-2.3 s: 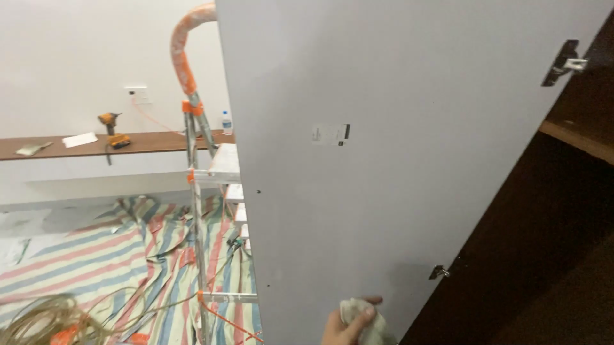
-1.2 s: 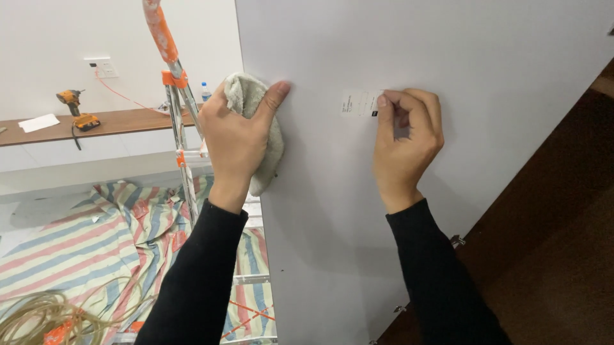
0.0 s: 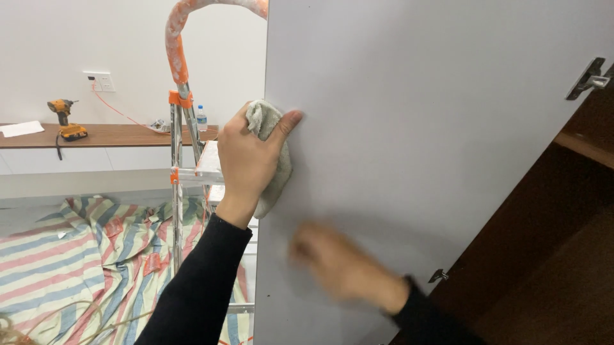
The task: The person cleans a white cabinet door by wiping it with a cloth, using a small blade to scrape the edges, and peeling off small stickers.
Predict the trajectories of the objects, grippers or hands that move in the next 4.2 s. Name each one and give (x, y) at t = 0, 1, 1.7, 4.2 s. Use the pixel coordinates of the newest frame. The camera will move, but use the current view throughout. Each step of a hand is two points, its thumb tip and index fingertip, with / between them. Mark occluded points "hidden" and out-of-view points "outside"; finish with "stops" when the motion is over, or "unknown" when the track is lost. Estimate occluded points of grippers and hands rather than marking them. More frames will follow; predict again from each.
grey-green cleaning cloth: (274, 158) outside outside outside
small white label sticker: hidden (341, 338) outside hidden
left hand: (299, 112)/(264, 138) (222, 293)/(233, 305) outside outside
right hand: (301, 253)/(303, 260) (350, 331)/(351, 340) outside unknown

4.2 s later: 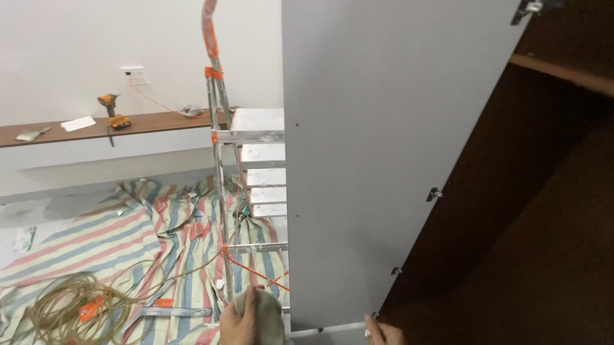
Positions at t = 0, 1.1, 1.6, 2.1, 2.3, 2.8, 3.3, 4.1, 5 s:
grey-green cleaning cloth: (267, 318) (373, 244) (366, 257) (368, 271) (407, 267) (369, 192) (292, 84) (272, 34) (263, 66)
small metal blade: hidden outside outside (511, 197) (449, 205) (392, 162) outside outside outside
left hand: (249, 289)/(255, 292) (373, 200)/(382, 210) (371, 220)/(364, 234) (392, 238)/(388, 229) (432, 231)/(424, 220) (384, 169)/(377, 172) (301, 42)/(284, 31) outside (280, 19)/(287, 17)

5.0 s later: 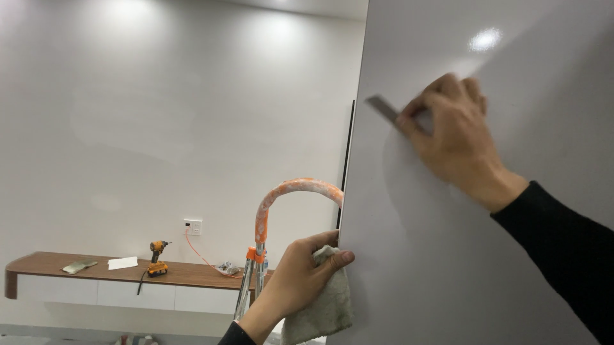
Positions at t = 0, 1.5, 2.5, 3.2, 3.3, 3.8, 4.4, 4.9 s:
grey-green cleaning cloth: (322, 302) outside outside outside outside outside outside outside
small metal blade: (389, 113) (372, 324) outside outside outside outside outside outside
left hand: (353, 250)/(359, 244) (306, 297)/(318, 300) outside outside outside outside outside outside
right hand: (397, 126)/(404, 122) (392, 313)/(400, 316) outside outside outside outside outside outside

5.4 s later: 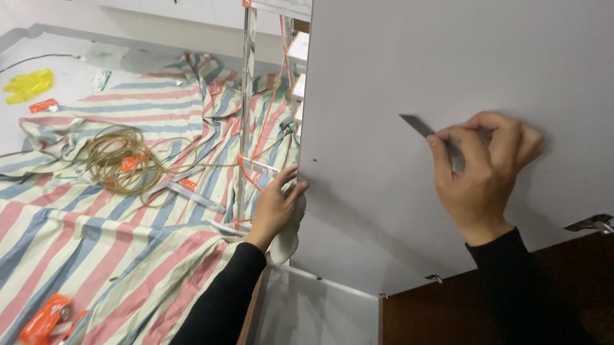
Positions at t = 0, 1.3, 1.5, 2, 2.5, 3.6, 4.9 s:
grey-green cleaning cloth: (290, 228) (288, 219) (280, 239) (274, 260) (272, 288) (273, 290) (273, 305)
small metal blade: (424, 130) (340, 179) (315, 187) (312, 188) (316, 212) (304, 251) (304, 267)
left hand: (305, 183)/(296, 166) (291, 186)/(299, 182) (285, 210)/(293, 208) (270, 245)/(277, 243) (271, 259)/(279, 263) (273, 266)/(280, 264) (272, 286)/(276, 279)
right hand: (436, 129)/(443, 139) (342, 184)/(348, 190) (328, 183)/(332, 190) (319, 189)/(330, 190) (325, 208)/(330, 213) (311, 248)/(313, 251) (310, 267)/(310, 269)

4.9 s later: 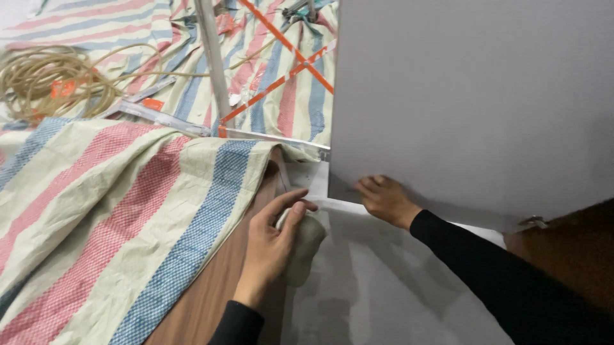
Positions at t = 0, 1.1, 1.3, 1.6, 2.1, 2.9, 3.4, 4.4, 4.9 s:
grey-green cleaning cloth: (305, 247) (307, 238) (309, 236) (310, 237) (312, 240) (322, 238) (326, 233) outside outside
small metal blade: (353, 191) (551, 187) (593, 182) (601, 184) (578, 198) (591, 198) outside outside hidden
left hand: (298, 202)/(306, 192) (300, 199)/(305, 192) (302, 199)/(310, 194) (301, 197)/(307, 189) (304, 199)/(310, 191) (319, 202)/(326, 199) (324, 200)/(329, 198) outside unknown
right hand: (366, 188)/(366, 193) (567, 187)/(573, 188) (605, 187)/(613, 190) (611, 187)/outside (579, 200)/(586, 202) (587, 199)/(595, 201) outside unknown

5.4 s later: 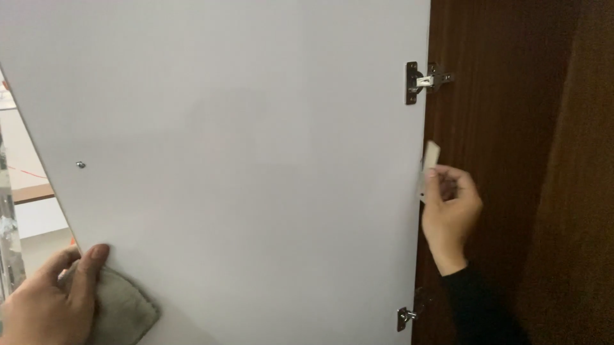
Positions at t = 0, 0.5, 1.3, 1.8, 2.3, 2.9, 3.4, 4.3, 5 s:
grey-green cleaning cloth: (121, 307) (120, 308) (122, 303) (130, 300) (131, 303) (127, 307) (122, 308) (126, 303) (133, 301)
small metal blade: (430, 165) (428, 164) (400, 162) (402, 160) (402, 162) (403, 162) (411, 166) (405, 164) (401, 166)
left hand: (101, 249)/(90, 262) (96, 248)/(83, 255) (97, 245)/(94, 263) (109, 241)/(101, 250) (112, 243)/(99, 249) (107, 243)/(92, 250) (104, 244)/(96, 253) (106, 240)/(98, 250) (117, 237)/(107, 250)
right hand: (435, 173)/(436, 172) (428, 172)/(429, 173) (398, 173)/(399, 173) (399, 170)/(399, 170) (402, 171)/(401, 180) (406, 170)/(405, 186) (415, 177)/(414, 186) (403, 174)/(404, 184) (403, 167)/(403, 169)

